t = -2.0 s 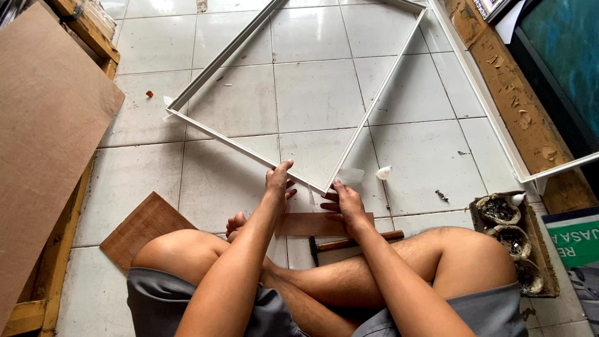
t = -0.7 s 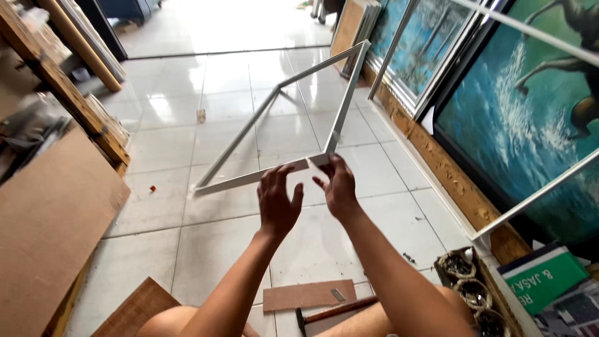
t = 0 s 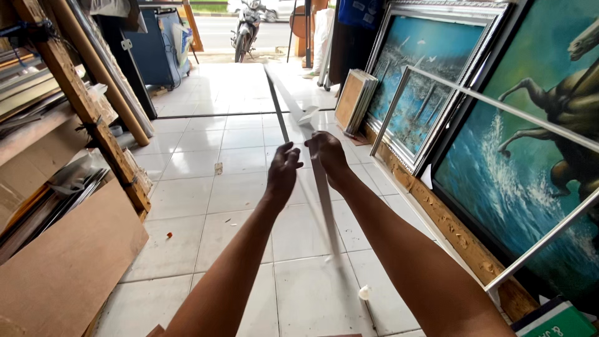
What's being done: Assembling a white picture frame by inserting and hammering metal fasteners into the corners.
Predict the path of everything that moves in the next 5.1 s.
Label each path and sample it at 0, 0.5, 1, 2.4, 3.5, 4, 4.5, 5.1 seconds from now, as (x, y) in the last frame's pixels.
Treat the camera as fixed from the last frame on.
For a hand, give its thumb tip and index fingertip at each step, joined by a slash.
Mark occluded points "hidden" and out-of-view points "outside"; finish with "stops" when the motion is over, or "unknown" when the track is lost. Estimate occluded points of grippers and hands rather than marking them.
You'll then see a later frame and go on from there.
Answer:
white picture frame: (309, 154) (296, 192) (300, 205) (299, 212) stops
narrow plywood strip: outside outside outside (314, 308) (318, 313) stops
left hand: (295, 150)/(292, 142) (286, 242)/(285, 239) (304, 268)/(301, 267) (294, 304)/(303, 284) (321, 305)/(328, 284) outside/(361, 314) (390, 331)/(398, 313) (464, 334)/(461, 335)
right hand: (317, 133)/(311, 132) (295, 257)/(294, 245) (325, 298)/(328, 276) (325, 319)/(321, 304) (386, 267)/(389, 275) outside outside outside

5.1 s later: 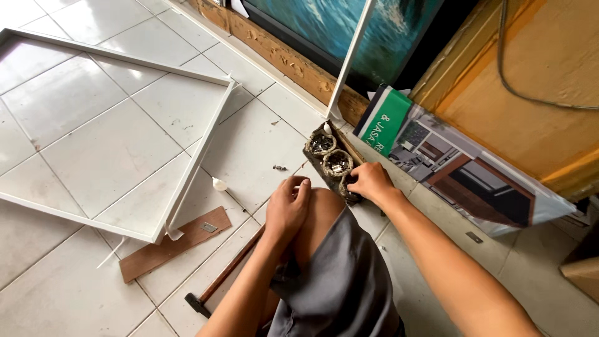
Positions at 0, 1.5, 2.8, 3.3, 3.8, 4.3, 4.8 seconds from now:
small white glue bottle: (219, 184) (219, 184) (219, 184) (219, 184) (219, 184) (161, 231) (151, 242)
bunch of small metal fasteners: hidden (265, 160) (242, 165) stops
left hand: (308, 180)/(308, 180) (267, 170)/(263, 160) (148, 267)/(131, 241) (151, 279)/(135, 243) (147, 271)/(133, 243) (134, 282)/(135, 244) (133, 279)/(137, 244)
right hand: (347, 185)/(351, 179) (271, 165)/(270, 158) (222, 157)/(219, 146) (141, 240)/(144, 233) (223, 191)/(228, 184) (149, 242)/(159, 234) (135, 254)/(146, 247)

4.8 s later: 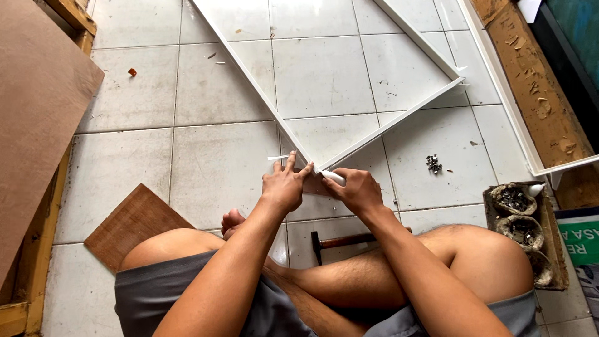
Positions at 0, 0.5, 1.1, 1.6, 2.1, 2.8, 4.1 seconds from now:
small white glue bottle: (334, 177) (333, 176) (333, 176) (332, 176) (332, 177) (333, 175) (391, 165)
left hand: (294, 191)/(310, 166) (294, 191)/(310, 167) (295, 191)/(310, 167) (295, 191)/(310, 166) (295, 190)/(310, 166) (295, 192)/(311, 166) (319, 177)/(318, 170)
right hand: (327, 180)/(330, 178) (325, 179)/(330, 176) (325, 179)/(330, 180) (325, 178)/(331, 180) (326, 179)/(332, 182) (326, 177)/(331, 177) (388, 173)/(393, 159)

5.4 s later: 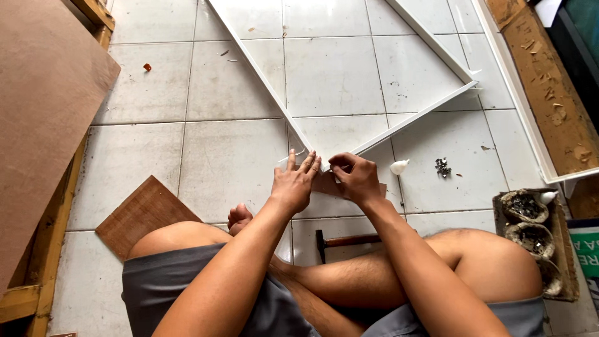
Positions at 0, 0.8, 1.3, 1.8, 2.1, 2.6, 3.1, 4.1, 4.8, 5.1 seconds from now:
hammer with wooden handle: (358, 240) (358, 240) (358, 240) (359, 240) (363, 202) (356, 190) (359, 188) (357, 193) stops
right hand: (333, 167)/(328, 160) (332, 168)/(336, 137) (332, 167)/(337, 137) (346, 258)/(345, 237) (342, 205)/(341, 197) (341, 181)/(337, 156) (343, 177)/(341, 153) (337, 182)/(332, 161) stops

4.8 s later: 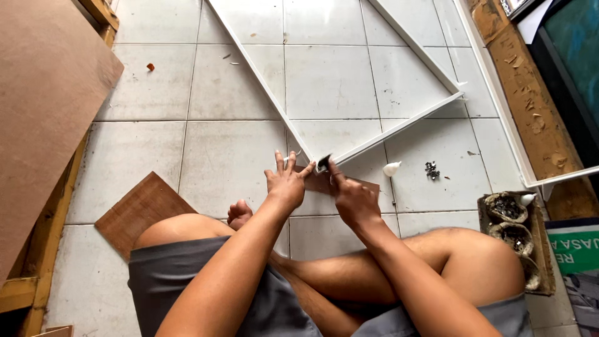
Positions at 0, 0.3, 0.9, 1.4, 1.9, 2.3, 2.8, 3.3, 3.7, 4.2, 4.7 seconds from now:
hammer with wooden handle: (352, 191) (350, 191) (354, 192) (359, 194) (369, 214) stops
left hand: (294, 189)/(313, 165) (293, 188)/(311, 165) (294, 187)/(312, 164) (293, 190)/(312, 163) (302, 192)/(320, 170) (337, 196)/(352, 170) (300, 178)/(310, 153) (295, 187)/(314, 158) (302, 189)/(315, 158) (308, 191)/(316, 158) (311, 192)/(317, 157)
right hand: (332, 180)/(329, 159) (331, 180)/(327, 160) (334, 176)/(334, 158) (339, 179)/(334, 165) (379, 181)/(376, 178) (439, 165)/(438, 160) (432, 147)/(434, 147) (337, 142)/(340, 145) (320, 161)/(321, 157) (325, 164)/(324, 146) (327, 165)/(327, 140)

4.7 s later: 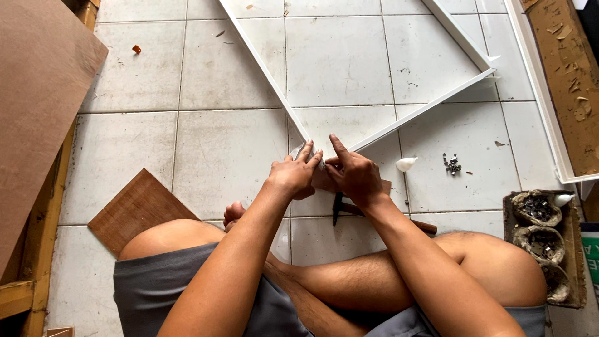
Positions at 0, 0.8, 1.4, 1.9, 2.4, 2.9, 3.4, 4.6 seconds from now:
hammer with wooden handle: (377, 214) (377, 214) (376, 215) (364, 189) (357, 190) (357, 187) (354, 192) (359, 229)
left hand: (313, 192)/(320, 153) (314, 192)/(319, 153) (300, 184)/(317, 153) (296, 183)/(314, 157) (297, 181)/(314, 157) (296, 180)/(314, 158) (295, 182)/(314, 158) (323, 181)/(332, 144)
right hand: (330, 164)/(331, 136) (329, 165)/(332, 135) (349, 217)/(353, 208) (345, 180)/(340, 156) (335, 182)/(330, 158) (337, 176)/(335, 152) (329, 180)/(329, 155) (328, 207)/(327, 202)

